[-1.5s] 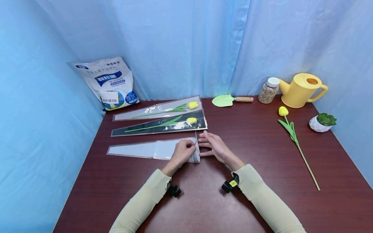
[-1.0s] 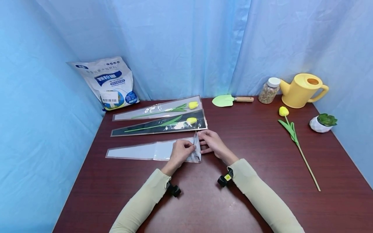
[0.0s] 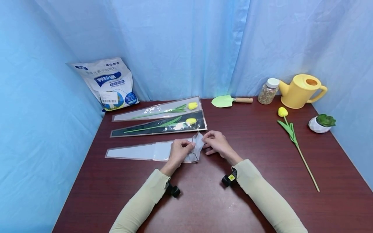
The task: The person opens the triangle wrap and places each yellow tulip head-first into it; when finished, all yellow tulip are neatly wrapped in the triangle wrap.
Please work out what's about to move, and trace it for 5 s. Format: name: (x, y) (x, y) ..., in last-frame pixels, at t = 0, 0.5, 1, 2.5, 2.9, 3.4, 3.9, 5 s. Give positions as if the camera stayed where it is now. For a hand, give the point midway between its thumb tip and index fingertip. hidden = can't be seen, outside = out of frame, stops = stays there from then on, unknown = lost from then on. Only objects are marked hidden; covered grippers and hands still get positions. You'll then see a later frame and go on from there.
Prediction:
right hand: (206, 139) (208, 140) (208, 140) (215, 134) (239, 128) (279, 131) (299, 141) (300, 151)

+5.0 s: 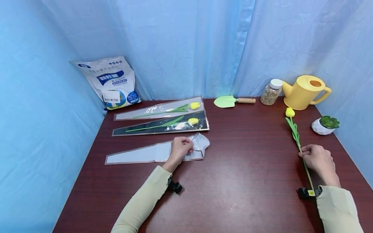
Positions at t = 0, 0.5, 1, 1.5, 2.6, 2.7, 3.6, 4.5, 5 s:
yellow tulip: (299, 146) (299, 145) (295, 141) (289, 137) (284, 130) (284, 130) (261, 127) (241, 126) (231, 130)
right hand: (303, 153) (299, 150) (294, 145) (287, 141) (277, 132) (276, 132) (252, 129) (231, 130) (226, 132)

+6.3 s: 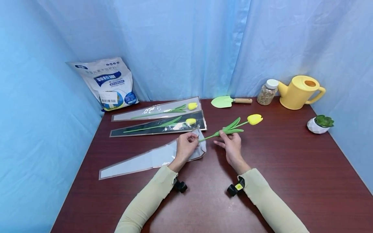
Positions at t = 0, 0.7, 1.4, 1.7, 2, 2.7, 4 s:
yellow tulip: (216, 135) (212, 136) (208, 137) (207, 137) (204, 138) (202, 138) (195, 139)

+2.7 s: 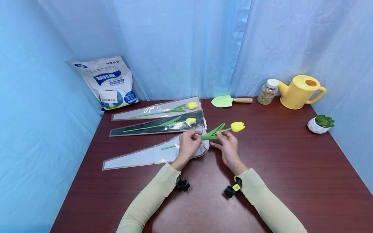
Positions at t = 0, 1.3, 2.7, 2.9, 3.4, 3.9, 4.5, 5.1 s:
white triangular flower wrap: (156, 154) (156, 153) (162, 150) (163, 150) (165, 148) stops
yellow tulip: (202, 138) (195, 139) (189, 141) (190, 140) (193, 138) (193, 138) (192, 138) (185, 143)
left hand: (203, 135) (203, 134) (200, 133) (196, 134) (191, 143) (190, 143) stops
right hand: (220, 131) (220, 131) (215, 133) (217, 132) (220, 131) (220, 130) (228, 128) (225, 129)

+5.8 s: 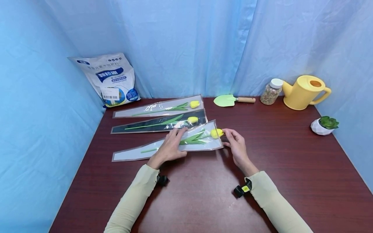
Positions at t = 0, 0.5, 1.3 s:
white triangular flower wrap: (167, 146) (166, 146) (158, 145)
yellow tulip: (182, 142) (174, 144) (164, 145)
right hand: (226, 130) (219, 134) (214, 143)

